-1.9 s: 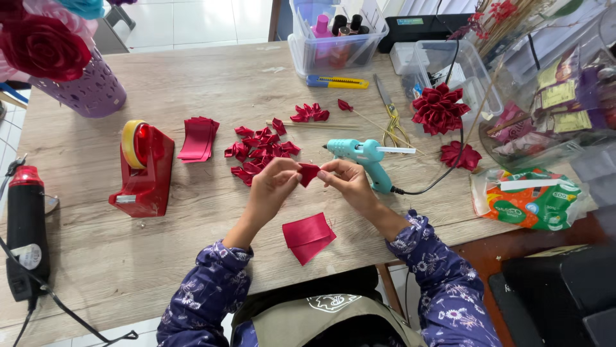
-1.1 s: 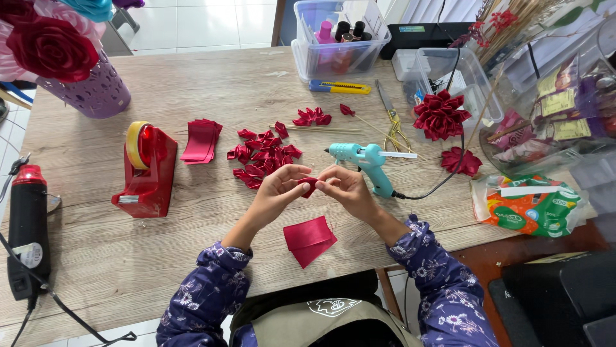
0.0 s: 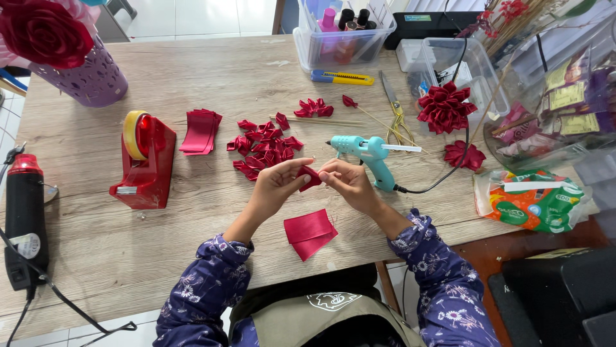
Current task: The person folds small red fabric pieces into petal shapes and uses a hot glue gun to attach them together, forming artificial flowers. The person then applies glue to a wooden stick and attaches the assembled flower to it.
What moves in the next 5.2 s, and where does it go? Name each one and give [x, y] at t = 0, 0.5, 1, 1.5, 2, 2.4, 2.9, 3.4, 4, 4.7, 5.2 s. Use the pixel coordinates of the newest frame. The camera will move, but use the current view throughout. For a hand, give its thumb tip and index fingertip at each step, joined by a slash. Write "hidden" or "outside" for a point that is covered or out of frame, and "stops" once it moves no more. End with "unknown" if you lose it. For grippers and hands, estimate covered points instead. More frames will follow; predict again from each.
turquoise hot glue gun: [368, 151] [368, 151] [368, 151] [368, 151] [368, 151] [368, 151] [367, 150] [353, 176] [353, 171] [348, 182] [347, 180]
folded red satin petal: [309, 177] [308, 177] [312, 175] [312, 178] [314, 176] [306, 166] [301, 157] stops
left hand: [313, 179]/[312, 159] [311, 179]/[310, 161] [308, 178]/[308, 157] [308, 178]/[315, 173] [307, 180]/[315, 174] [295, 170]/[301, 160] [293, 168]/[294, 154] stops
right hand: [321, 175]/[317, 176] [319, 180]/[316, 179] [325, 171]/[322, 169] [320, 175]/[317, 169] [322, 170]/[320, 167] [378, 168]/[386, 177] [350, 163]/[358, 161] [337, 179]/[348, 181] [341, 176]/[352, 178] [334, 187]/[343, 185] [335, 184]/[343, 182]

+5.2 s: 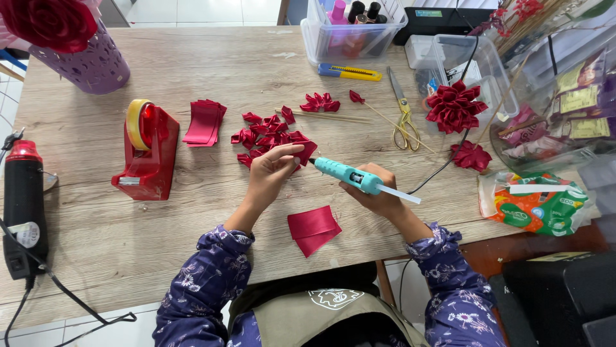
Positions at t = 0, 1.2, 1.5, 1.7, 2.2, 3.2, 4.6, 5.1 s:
turquoise hot glue gun: [355, 177] [376, 148] stops
folded red satin petal: [306, 150] [309, 154] [312, 157] [316, 163] [316, 164] [318, 170] [311, 175] [314, 185]
left hand: [300, 160]/[302, 147] [301, 162]/[304, 149] [304, 163]/[310, 150] [312, 168]/[319, 156] [308, 170]/[318, 162] [310, 174]/[320, 166] [318, 178]/[309, 157] [314, 182]/[315, 177]
right hand: [342, 181]/[351, 180] [359, 159]/[381, 165] [367, 172]/[372, 174] [329, 162]/[329, 153] [324, 159]/[326, 160] [328, 171]/[324, 161] [320, 183]/[322, 167] [325, 183]/[323, 173]

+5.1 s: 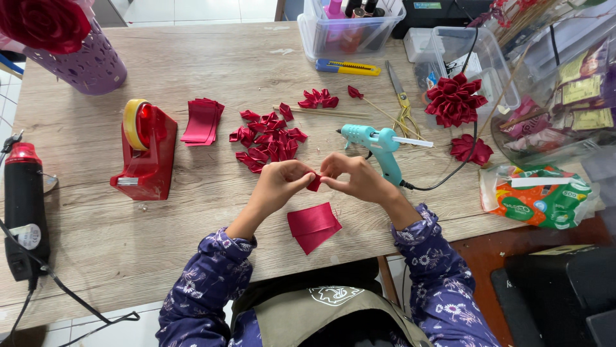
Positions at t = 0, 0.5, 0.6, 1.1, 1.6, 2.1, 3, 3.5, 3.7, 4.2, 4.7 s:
folded red satin petal: [314, 181] [310, 165] [311, 165] [316, 165] [316, 167] [318, 164] [324, 166] stops
left hand: [314, 179]/[314, 173] [309, 160]/[307, 154] [310, 160]/[309, 154] [316, 164]/[315, 156] [318, 168]/[315, 159] [312, 165]/[311, 159] [316, 168]/[316, 164] stops
right hand: [324, 179]/[322, 169] [315, 174]/[314, 172] [315, 170]/[318, 172] [321, 165]/[323, 165] [319, 163]/[320, 160] [325, 157]/[322, 165] [359, 155]/[324, 176] [336, 155]/[329, 177] [332, 160]/[329, 177] [345, 156]/[332, 178] [359, 157]/[333, 178]

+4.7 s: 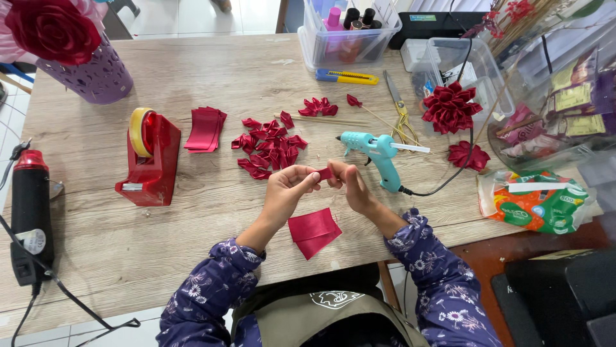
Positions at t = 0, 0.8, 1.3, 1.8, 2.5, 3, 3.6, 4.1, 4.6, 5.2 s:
red satin ribbon piece: [317, 236] [317, 236] [315, 227] [316, 176] [313, 163] [315, 164] [312, 162] [315, 162] [313, 165] [324, 164]
left hand: [318, 176]/[317, 171] [318, 177]/[317, 172] [272, 155]/[270, 136] [315, 181]/[314, 163] [316, 171]/[308, 152] [311, 170]/[302, 161] [305, 168]/[304, 158] [310, 171]/[308, 160] [308, 169]/[300, 159] [316, 172]/[308, 163]
right hand: [357, 164]/[332, 184] [327, 165]/[327, 185] [314, 215]/[319, 212] [322, 179]/[325, 171] [318, 174]/[327, 167] [317, 173]/[322, 165] [342, 177]/[326, 161] [322, 182]/[316, 177] [316, 175]/[315, 172] [320, 169]/[327, 154]

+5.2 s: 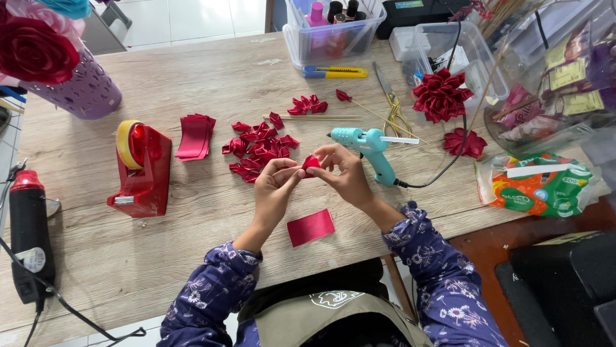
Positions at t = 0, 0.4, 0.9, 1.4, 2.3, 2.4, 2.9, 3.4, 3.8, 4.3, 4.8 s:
turquoise hot glue gun: [369, 144] [369, 144] [369, 144] [369, 144] [369, 144] [370, 143] [360, 165] [356, 164] stops
red satin ribbon piece: [312, 164] [311, 165] [309, 164] [306, 162] [301, 159] [304, 159] [300, 159] stops
left hand: [306, 172]/[297, 163] [304, 173]/[308, 172] [301, 171]/[301, 164] [302, 172]/[302, 165] [296, 165]/[293, 156] [298, 166]/[296, 160] [293, 167]/[297, 162] [291, 167]/[295, 163] [291, 167]/[296, 164] [290, 166]/[293, 161] [292, 165]/[289, 154]
right hand: [309, 169]/[314, 153] [307, 165]/[307, 162] [327, 154]/[319, 153] [307, 172]/[307, 166] [363, 179]/[381, 154] [353, 170]/[367, 155] [341, 175]/[355, 179] [344, 174]/[358, 183] stops

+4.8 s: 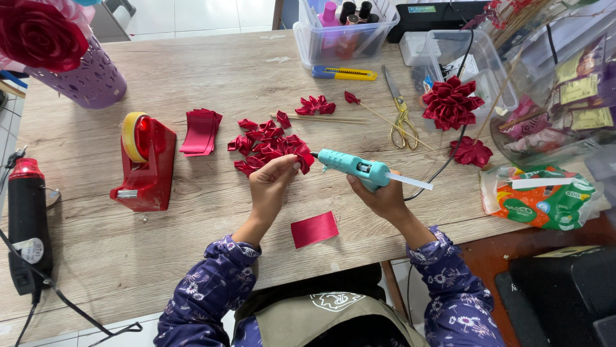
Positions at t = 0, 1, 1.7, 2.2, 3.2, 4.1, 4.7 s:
turquoise hot glue gun: [363, 168] [361, 169] [365, 160] [371, 153] stops
left hand: [300, 164]/[296, 153] [294, 160]/[289, 151] [292, 160]/[287, 151] [294, 161]/[290, 149] [308, 173]/[308, 165] [303, 166]/[290, 148] [300, 161]/[299, 157]
right hand: [347, 175]/[365, 186] [345, 176]/[363, 185] [350, 172]/[372, 182] [369, 177]/[393, 166] [314, 165]/[316, 157] [313, 170]/[314, 165] [313, 168]/[314, 164]

